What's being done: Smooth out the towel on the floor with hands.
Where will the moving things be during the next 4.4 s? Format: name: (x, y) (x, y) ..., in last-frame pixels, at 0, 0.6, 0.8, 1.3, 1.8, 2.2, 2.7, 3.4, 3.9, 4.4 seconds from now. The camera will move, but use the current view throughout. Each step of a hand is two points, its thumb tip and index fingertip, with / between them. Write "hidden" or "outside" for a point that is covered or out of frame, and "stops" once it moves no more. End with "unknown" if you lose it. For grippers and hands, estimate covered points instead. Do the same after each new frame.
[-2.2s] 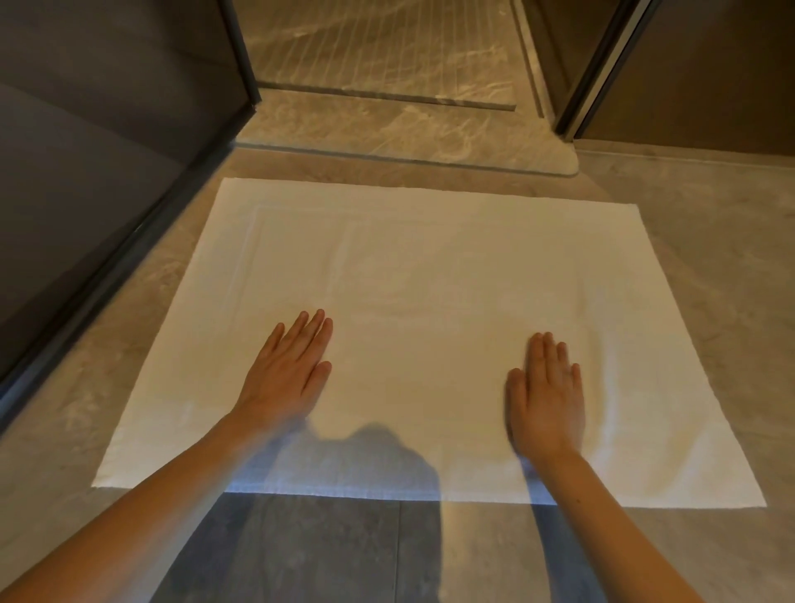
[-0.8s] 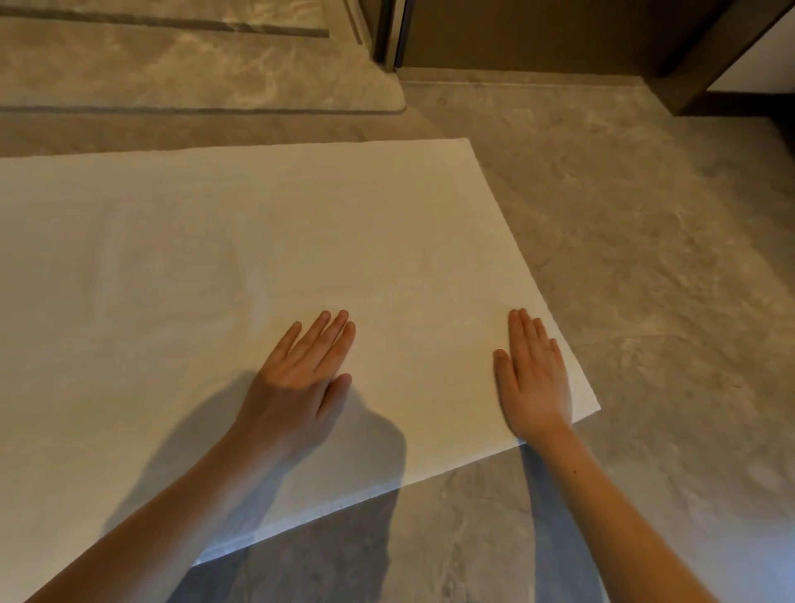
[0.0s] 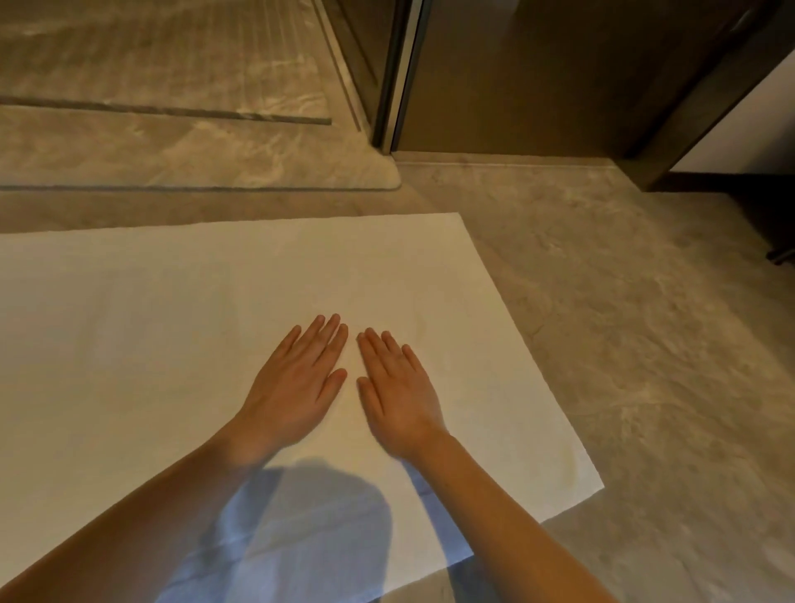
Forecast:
white towel: (211, 379) (221, 374) (219, 379) (234, 370) (242, 361) (240, 361) (238, 362) (244, 361) (242, 362) (232, 373)
left hand: (343, 367)/(340, 323) (344, 364)/(345, 319) (345, 367)/(346, 320) (359, 315)/(356, 277) stops
right hand: (365, 374)/(365, 334) (476, 371)/(486, 336) (495, 379)/(509, 346) (368, 316)/(370, 282) (460, 307)/(473, 279) (367, 286)/(364, 258) (449, 271)/(455, 246) (439, 254)/(449, 231) (385, 295)/(392, 264) (464, 306)/(473, 280)

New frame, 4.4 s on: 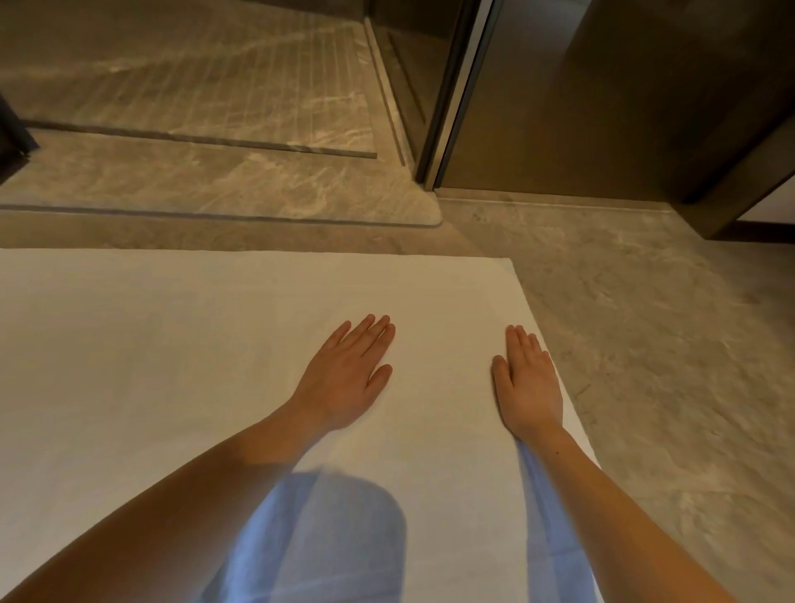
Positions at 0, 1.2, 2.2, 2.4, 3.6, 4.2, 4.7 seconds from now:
white towel: (255, 410) (282, 438) (271, 434) (272, 426) (270, 414) (276, 427) (271, 426)
left hand: (385, 361)/(389, 322) (195, 488)/(197, 433) (346, 410)/(350, 363) (287, 388)/(284, 343) (271, 354)/(272, 312) (152, 358)/(144, 315) (202, 397)/(200, 344)
right hand: (501, 357)/(513, 328) (329, 444)/(333, 394) (367, 387)/(374, 348) stops

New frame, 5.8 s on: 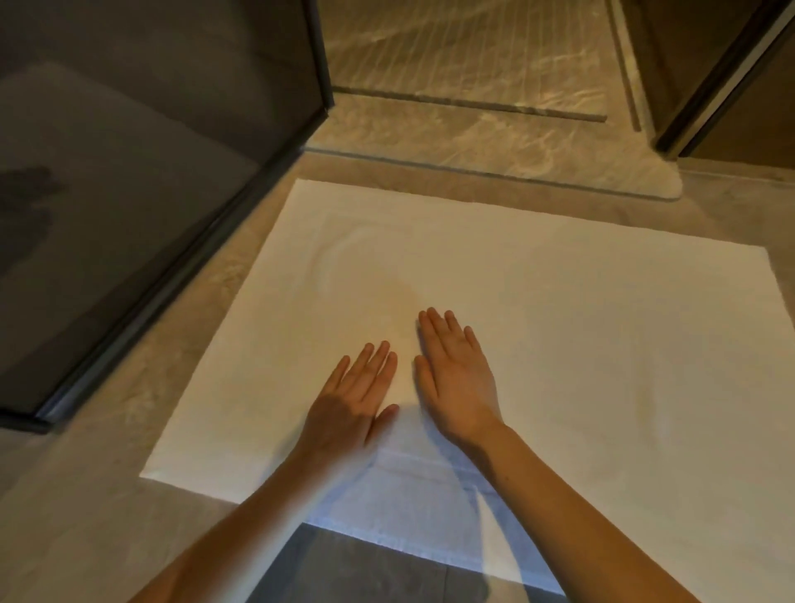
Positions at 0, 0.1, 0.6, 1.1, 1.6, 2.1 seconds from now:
white towel: (509, 354) (512, 351) (503, 349) (495, 335) (496, 341) (512, 339)
left hand: (395, 401)/(389, 360) (355, 396)/(348, 350) (357, 313)/(349, 275) (341, 245)/(325, 218) (382, 271)/(372, 240) (446, 309)/(440, 281)
right hand: (423, 354)/(428, 312) (415, 358)/(419, 317) (404, 298)/(411, 263) (406, 301)/(414, 264) (406, 299)/(414, 265) (503, 314)/(500, 286)

